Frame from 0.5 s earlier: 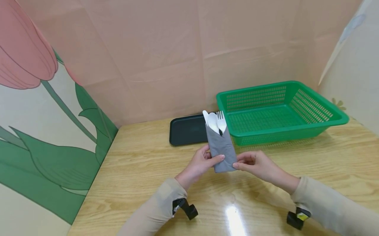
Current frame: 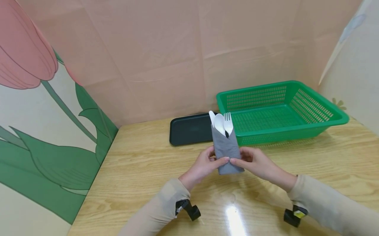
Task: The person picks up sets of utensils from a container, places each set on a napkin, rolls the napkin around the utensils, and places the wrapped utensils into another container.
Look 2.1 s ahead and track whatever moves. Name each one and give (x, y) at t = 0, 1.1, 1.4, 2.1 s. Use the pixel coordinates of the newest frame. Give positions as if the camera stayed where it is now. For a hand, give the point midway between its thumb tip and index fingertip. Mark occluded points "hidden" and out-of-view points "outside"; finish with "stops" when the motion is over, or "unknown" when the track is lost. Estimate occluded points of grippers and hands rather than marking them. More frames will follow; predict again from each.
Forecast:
gray napkin bundle with white utensils: (226, 146) (232, 147) (233, 147) (243, 144)
right hand: (238, 157) (239, 157) (241, 157) (251, 154)

